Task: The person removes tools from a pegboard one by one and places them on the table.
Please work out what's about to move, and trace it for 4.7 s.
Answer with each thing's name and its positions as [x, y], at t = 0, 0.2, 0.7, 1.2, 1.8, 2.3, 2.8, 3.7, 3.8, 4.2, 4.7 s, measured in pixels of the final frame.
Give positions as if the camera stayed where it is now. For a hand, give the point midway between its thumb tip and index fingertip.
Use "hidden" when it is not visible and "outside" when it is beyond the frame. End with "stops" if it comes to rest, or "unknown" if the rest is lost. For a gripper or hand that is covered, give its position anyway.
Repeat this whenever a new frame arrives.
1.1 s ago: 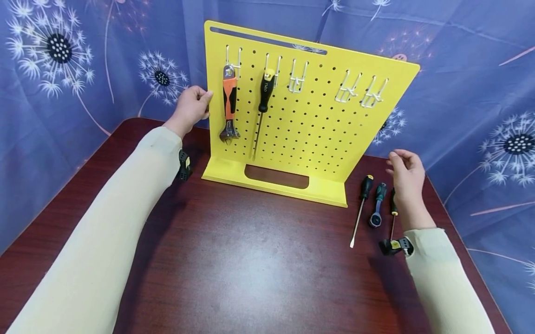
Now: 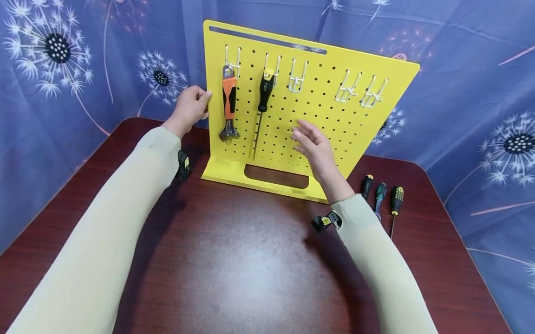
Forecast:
long black and yellow screwdriver: [262, 108] [262, 108] [262, 108] [262, 107] [263, 107] [263, 108] [262, 110] [268, 123] [271, 128] [284, 138] [314, 149]
right hand: [301, 126] [289, 125] [275, 111] [267, 105] [266, 104] [265, 105] [263, 108] [268, 124] [271, 127] [285, 138] [316, 150]

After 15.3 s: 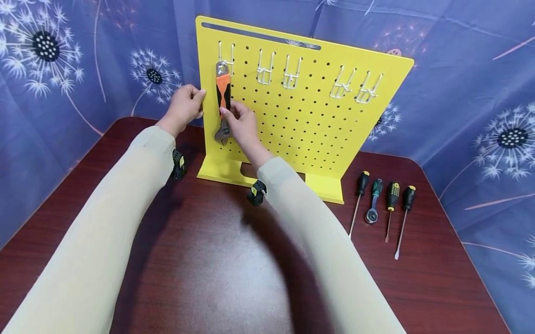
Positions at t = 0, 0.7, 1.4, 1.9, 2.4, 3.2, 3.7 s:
orange and black adjustable wrench: [224, 103] [226, 104] [222, 107] [228, 117] [241, 131] [275, 152] [316, 164]
right hand: [223, 106] [224, 107] [221, 111] [227, 121] [240, 136] [274, 160] [314, 169]

